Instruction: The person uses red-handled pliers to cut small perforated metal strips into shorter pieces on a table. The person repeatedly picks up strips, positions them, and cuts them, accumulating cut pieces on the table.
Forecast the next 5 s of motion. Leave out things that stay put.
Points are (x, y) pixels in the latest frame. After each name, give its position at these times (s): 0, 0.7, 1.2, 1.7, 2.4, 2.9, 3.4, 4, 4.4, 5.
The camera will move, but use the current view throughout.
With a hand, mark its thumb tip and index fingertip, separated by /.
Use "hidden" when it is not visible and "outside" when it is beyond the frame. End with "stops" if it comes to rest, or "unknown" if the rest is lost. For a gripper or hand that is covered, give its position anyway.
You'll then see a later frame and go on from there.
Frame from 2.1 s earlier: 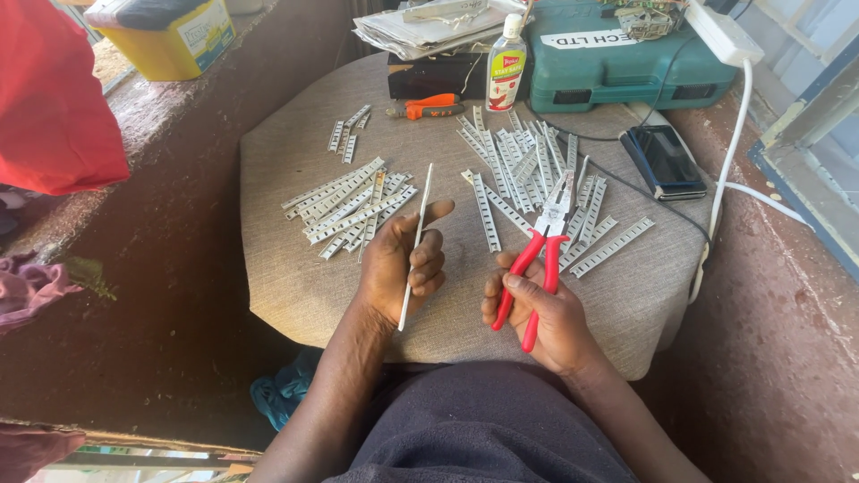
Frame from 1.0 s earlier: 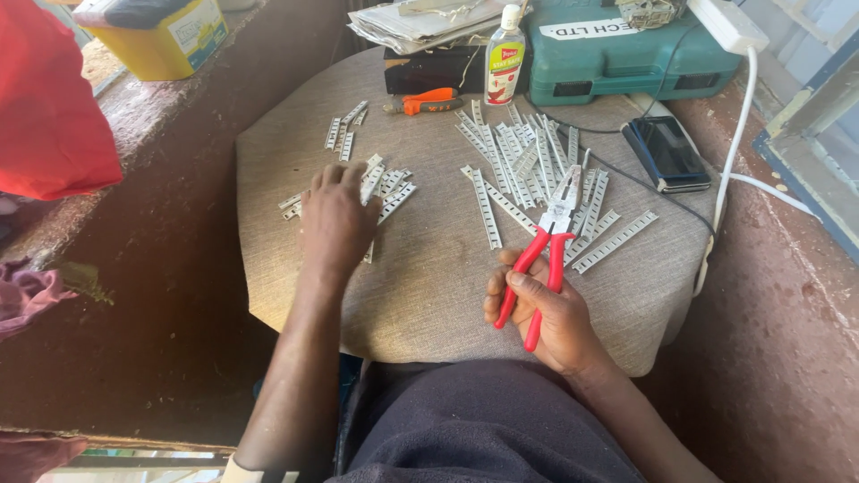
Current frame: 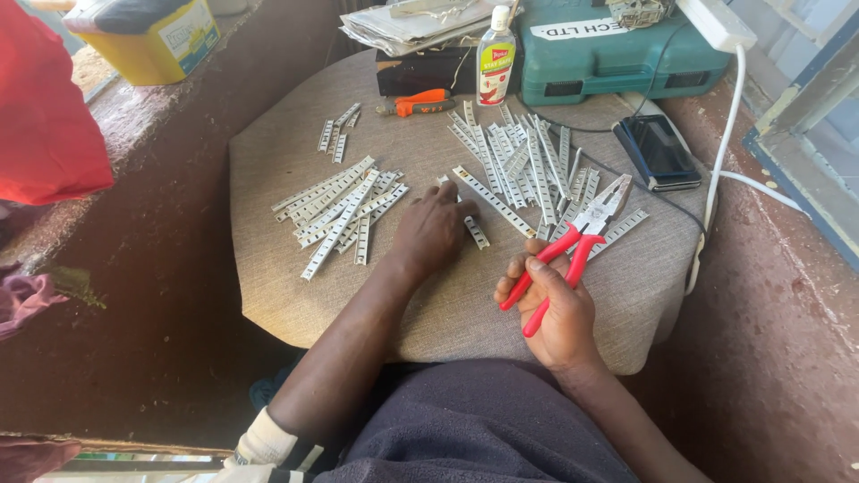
red-handled pliers: (585, 229) (569, 229) (559, 239) (549, 283) (532, 274) (531, 271) (527, 273) (528, 277) (525, 268) (521, 273)
perforated metal strip: (466, 216) (445, 211) (418, 242) (398, 260) (397, 275) stops
left hand: (460, 213)/(475, 217) (447, 208)/(460, 202) (456, 240)/(455, 230) (446, 258)/(426, 264) (450, 276)/(432, 281) (451, 275)/(435, 282) (454, 281)/(436, 280) (467, 298)/(436, 283) (462, 279)/(428, 276) (458, 272)/(426, 282)
right hand: (532, 261)/(528, 247) (518, 270)/(515, 250) (523, 290)/(508, 254) (597, 308)/(576, 244) (576, 275)/(564, 233) (575, 273)/(565, 225) (568, 275)/(562, 228) (556, 282)/(560, 250) (544, 282)/(556, 246) (541, 284)/(554, 260)

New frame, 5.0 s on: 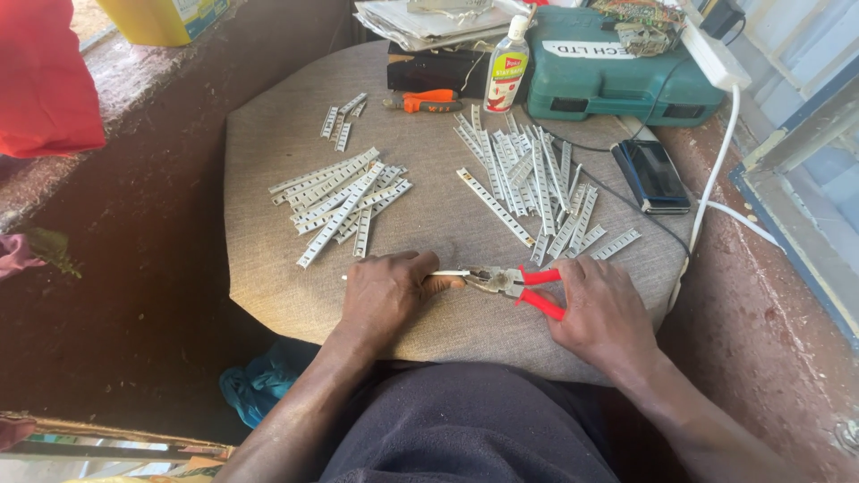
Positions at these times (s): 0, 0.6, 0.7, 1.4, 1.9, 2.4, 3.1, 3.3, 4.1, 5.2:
red-handled pliers: (518, 284) (522, 288) (524, 290) (531, 281) (522, 276) (522, 281) (521, 285) (526, 287) (589, 276) (593, 282)
perforated metal strip: (407, 275) (408, 279) (408, 278) (403, 282) (399, 283) (402, 281) (398, 281) (402, 284) (404, 281) (378, 262)
left hand: (460, 278)/(426, 285) (458, 284)/(432, 284) (454, 282)/(435, 282) (444, 283)/(429, 286) (445, 283)/(428, 285) (447, 282)/(432, 287) (445, 283)/(426, 284) (449, 291)/(431, 286) (451, 289)/(446, 269) (357, 231)/(414, 256)
right hand: (538, 297)/(552, 274) (545, 290)/(556, 251) (549, 289)/(560, 251) (555, 282)/(569, 237) (548, 275)/(562, 231) (531, 285)/(553, 261) (548, 285)/(555, 268) (549, 286)/(553, 260) (596, 265)/(624, 222) (589, 271)/(616, 228)

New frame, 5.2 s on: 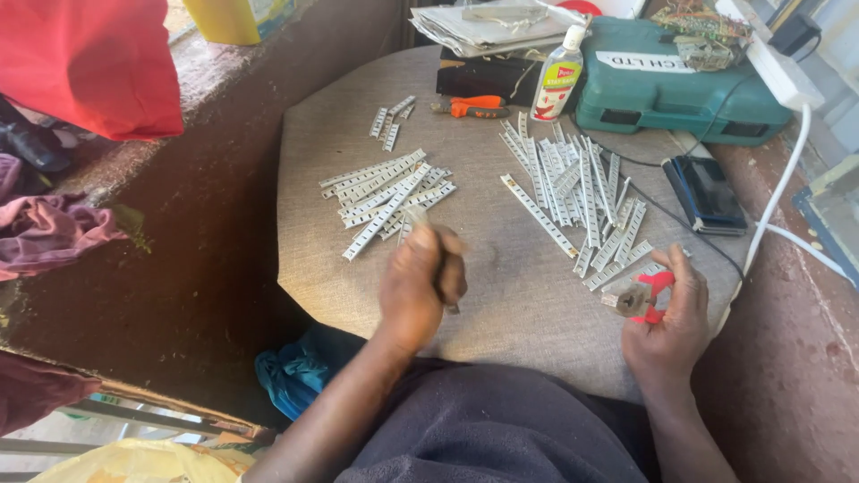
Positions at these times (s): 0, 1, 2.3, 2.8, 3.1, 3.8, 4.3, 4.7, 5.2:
red-handled pliers: (644, 298) (523, 304) (525, 307) (533, 308) (548, 300) (557, 304) (571, 309) (562, 303) (562, 305)
perforated metal strip: (432, 258) (404, 257) (398, 255) (410, 255) (428, 257) (445, 288) stops
left hand: (415, 225)/(466, 255) (323, 219)/(389, 269) (354, 214)/(388, 267) (358, 213)/(405, 266) (371, 198)/(422, 218) (476, 305)/(475, 293) (483, 304)/(488, 298) (484, 301)/(481, 301) (495, 301)/(475, 298)
right hand: (640, 286)/(676, 245) (560, 306)/(562, 262) (537, 327)/(549, 310) (540, 320)/(544, 316) (549, 315)/(566, 317) (573, 320)/(588, 320) (592, 317)/(594, 288) (579, 310)/(586, 284) (576, 329)/(606, 306)

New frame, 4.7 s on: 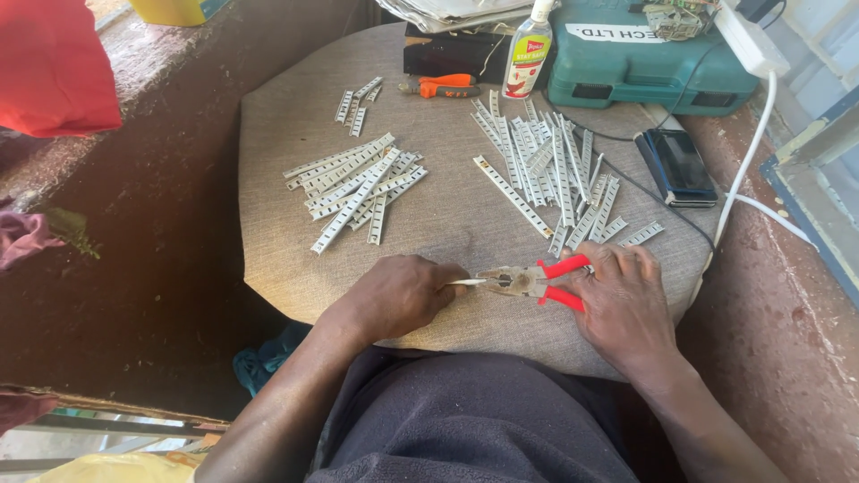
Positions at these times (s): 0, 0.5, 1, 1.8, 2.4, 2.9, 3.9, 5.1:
right hand: (559, 288)/(565, 261) (557, 306)/(585, 283) (545, 305)/(569, 268) (558, 293)/(563, 248) (573, 282)/(580, 236) (565, 287)/(575, 248) (568, 277)/(568, 238) (544, 302)/(561, 279)

